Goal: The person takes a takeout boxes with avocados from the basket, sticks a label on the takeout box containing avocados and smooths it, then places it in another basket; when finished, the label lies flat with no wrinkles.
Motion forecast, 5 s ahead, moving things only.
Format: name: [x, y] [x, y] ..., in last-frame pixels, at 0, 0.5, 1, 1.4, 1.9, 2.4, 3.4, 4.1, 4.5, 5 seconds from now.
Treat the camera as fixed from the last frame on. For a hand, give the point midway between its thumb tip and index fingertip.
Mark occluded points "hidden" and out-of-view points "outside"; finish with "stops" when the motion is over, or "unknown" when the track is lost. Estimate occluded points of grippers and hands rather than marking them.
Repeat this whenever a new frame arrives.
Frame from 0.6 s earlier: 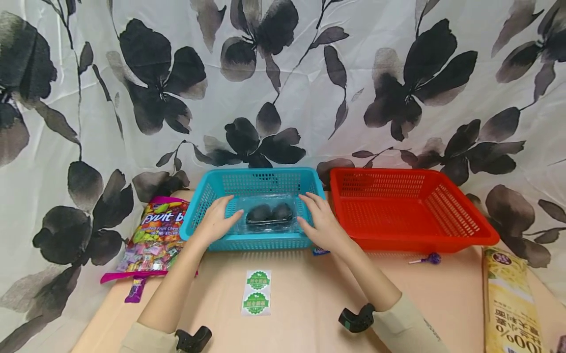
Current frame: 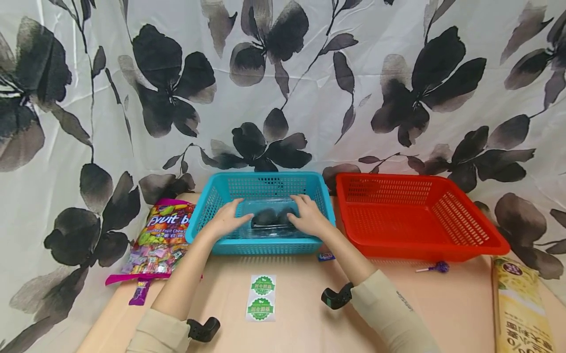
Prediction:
clear plastic box of avocados: [273, 218] [273, 219] [273, 219] [274, 211] [284, 198] [303, 215] [327, 275] [324, 281] stops
right hand: [288, 205] [288, 211] [288, 211] [288, 205] [303, 193] [332, 211] [359, 274] [352, 279] stops

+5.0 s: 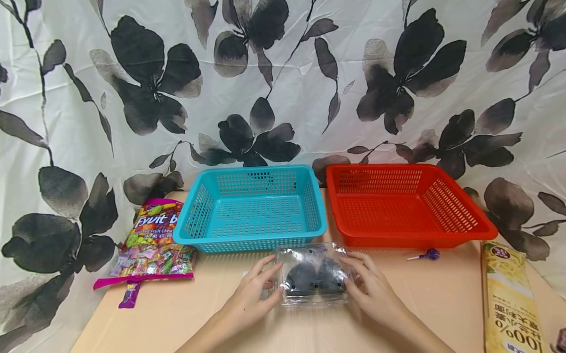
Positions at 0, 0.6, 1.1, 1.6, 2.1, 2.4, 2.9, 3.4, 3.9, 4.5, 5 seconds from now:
white sticker backing sheet: [264, 292] [264, 292] [264, 292] [264, 292] [251, 298] [256, 307] [257, 307] [253, 289] [278, 314] [305, 314] [304, 317]
round green label: [255, 284] [255, 284] [255, 284] [255, 284] [253, 282] [258, 289] [258, 287] [255, 273] [280, 280] [303, 293] [302, 296]
left hand: [280, 276] [268, 271] [248, 279] [250, 285] [248, 283] [246, 282] [246, 279] [244, 268] [268, 270] [291, 279] [292, 281]
right hand: [342, 273] [345, 270] [338, 270] [336, 273] [336, 275] [336, 275] [336, 274] [331, 274] [316, 276] [311, 280] [309, 284]

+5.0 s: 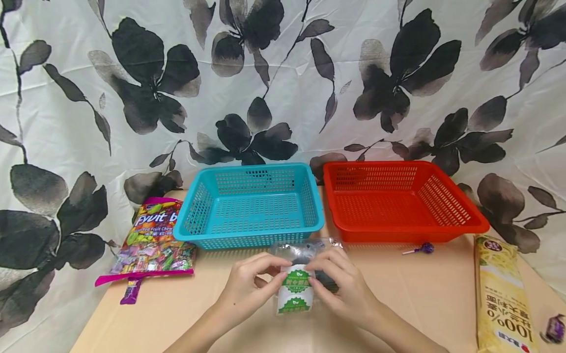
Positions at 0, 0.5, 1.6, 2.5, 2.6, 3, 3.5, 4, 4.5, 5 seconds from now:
white sticker backing sheet: [295, 291] [291, 295] [259, 279] [248, 280] [247, 279] [241, 277] stops
round green label: [297, 281] [294, 286] [305, 269] [311, 259] stops
left hand: [289, 273] [285, 277] [246, 258] [236, 263] [235, 263] [231, 262] [275, 263] [302, 259] stops
right hand: [306, 276] [306, 281] [317, 271] [321, 260] [321, 260] [320, 260] [317, 261] [316, 258] stops

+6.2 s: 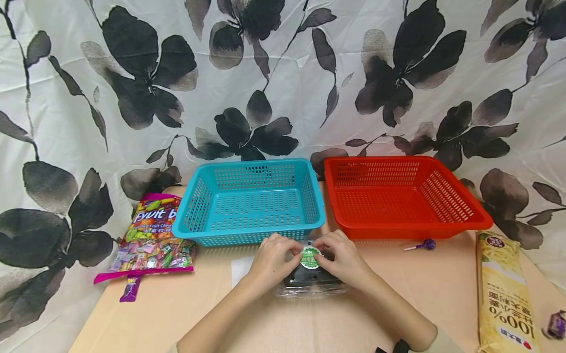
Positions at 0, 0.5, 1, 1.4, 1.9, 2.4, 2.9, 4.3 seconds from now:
left hand: [301, 255] [300, 258] [290, 257] [298, 271] [307, 280] [305, 281] [303, 280] [283, 261]
right hand: [313, 254] [313, 254] [318, 255] [320, 262] [311, 270] [319, 271] [323, 271] [335, 253]

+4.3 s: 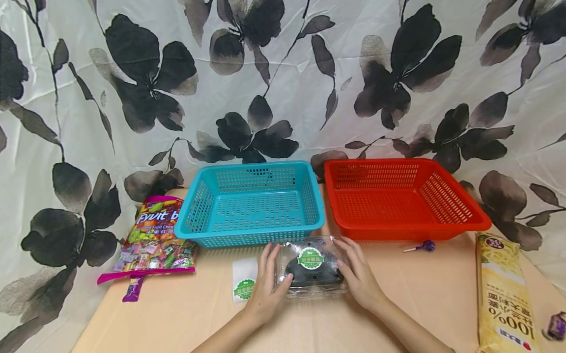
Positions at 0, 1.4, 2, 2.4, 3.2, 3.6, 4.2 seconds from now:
clear plastic box of avocados: [310, 267] [321, 267] [344, 232] [360, 215] [373, 191] [376, 200] [376, 205]
round green label: [310, 258] [321, 258] [344, 223] [360, 208] [374, 184] [376, 192] [375, 198]
left hand: [283, 260] [294, 265] [320, 228] [346, 217] [363, 190] [367, 201] [370, 208]
right hand: [335, 253] [347, 254] [374, 221] [389, 206] [399, 180] [398, 186] [392, 196]

